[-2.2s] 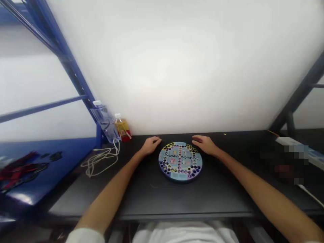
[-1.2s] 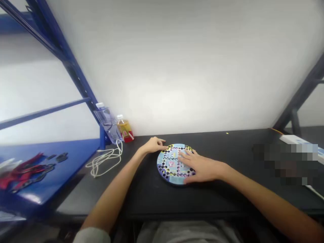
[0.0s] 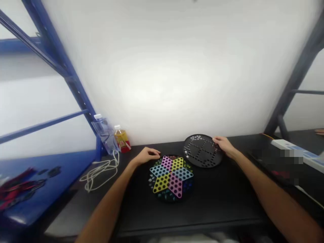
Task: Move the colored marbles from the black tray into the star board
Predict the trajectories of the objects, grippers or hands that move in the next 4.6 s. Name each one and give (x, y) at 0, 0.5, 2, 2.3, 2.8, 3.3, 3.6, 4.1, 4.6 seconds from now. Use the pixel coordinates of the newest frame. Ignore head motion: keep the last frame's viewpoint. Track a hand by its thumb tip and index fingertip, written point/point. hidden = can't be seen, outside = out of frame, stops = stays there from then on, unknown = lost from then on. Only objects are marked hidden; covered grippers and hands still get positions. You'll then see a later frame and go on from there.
round black perforated lid with printed game face: (203, 151) (219, 167) stops
handful of yellow marbles: (187, 166) (187, 166) (187, 166) (187, 164) (195, 149) hidden hidden hidden hidden
right hand: (213, 138)/(212, 141) (212, 148)/(211, 148) (187, 148)/(188, 152) (188, 162)/(186, 161) (193, 146)/(192, 151) (186, 167)/(187, 165) (187, 157)/(190, 160) (186, 154)/(196, 160) (187, 168)/(187, 169)

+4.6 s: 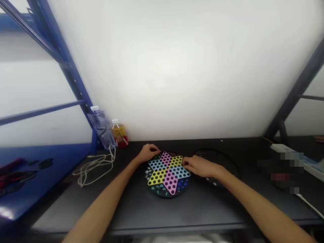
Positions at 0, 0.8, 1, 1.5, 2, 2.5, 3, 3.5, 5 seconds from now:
handful of yellow marbles: hidden hidden hidden (191, 143) hidden hidden hidden hidden (208, 178)
right hand: (186, 167)/(185, 168) (185, 155)/(193, 160) (185, 162)/(186, 162) (190, 146)/(190, 146) (187, 154)/(192, 159) (188, 166)/(188, 167) (201, 149)/(208, 156) (195, 162)/(200, 167) (198, 162)/(205, 169)

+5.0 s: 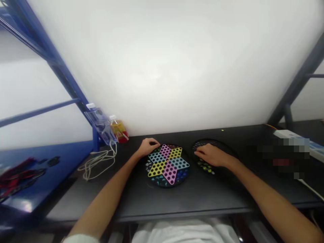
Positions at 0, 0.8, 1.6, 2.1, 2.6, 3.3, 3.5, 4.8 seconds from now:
handful of dark blue marbles: (182, 173) (182, 173) (183, 158) hidden hidden hidden hidden (188, 137)
left hand: (159, 145)/(160, 145) (159, 145)/(160, 145) (146, 157)/(156, 142) (147, 159)/(154, 146) (150, 153)/(152, 146) (151, 155)/(153, 148) stops
right hand: (196, 153)/(203, 159) (189, 163)/(189, 163) (185, 155)/(184, 155) (185, 141)/(184, 143) (181, 152)/(182, 153) (181, 152)/(183, 152) (182, 154)/(182, 155) (189, 137)/(188, 140)

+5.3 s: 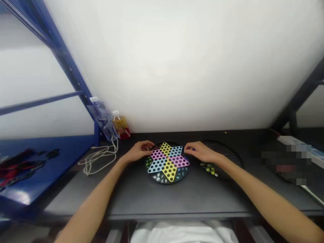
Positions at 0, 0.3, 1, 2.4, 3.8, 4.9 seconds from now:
handful of dark blue marbles: (192, 149) hidden hidden (198, 158) stops
right hand: (185, 151)/(188, 154) (185, 157)/(185, 158) (185, 151)/(188, 154) (194, 143)/(200, 153) (197, 136)/(197, 145) (200, 151)/(202, 151)

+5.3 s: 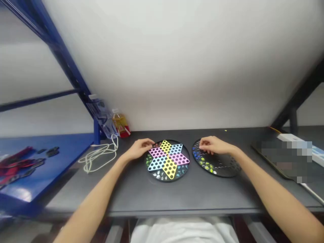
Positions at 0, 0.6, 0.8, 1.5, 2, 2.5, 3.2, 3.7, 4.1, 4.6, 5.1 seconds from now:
handful of teal marbles: (181, 169) (181, 169) (181, 169) (183, 160) hidden hidden hidden hidden hidden hidden (194, 139)
left hand: (153, 147)/(155, 145) (147, 151)/(150, 145) (147, 150)/(149, 145) (144, 153)/(151, 142) (145, 153)/(152, 141) (145, 151)/(152, 141) (149, 146)/(151, 141) stops
right hand: (200, 148)/(202, 149) (200, 147)/(201, 149) (196, 146)/(197, 148) (185, 155)/(187, 155) (185, 147)/(187, 148) (186, 154)/(185, 154) (191, 137)/(195, 142) (183, 158)/(184, 158) (188, 139)/(192, 146) (182, 157)/(183, 157) (193, 137)/(193, 141)

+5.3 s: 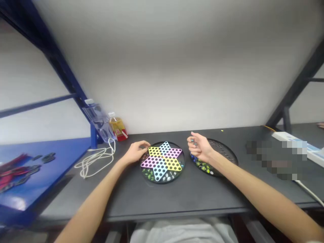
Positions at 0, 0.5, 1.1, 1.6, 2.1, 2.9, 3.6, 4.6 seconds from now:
handful of teal marbles: (194, 143) (195, 143) (197, 143) (203, 140) (208, 138) (201, 151) (204, 162) (204, 162)
right hand: (191, 134)/(193, 143) (181, 163)/(181, 164) (191, 136)/(196, 145) (181, 167)/(181, 168) (204, 130)/(202, 135) (194, 136)/(196, 147) (197, 133)/(194, 146) (194, 134)/(194, 145)

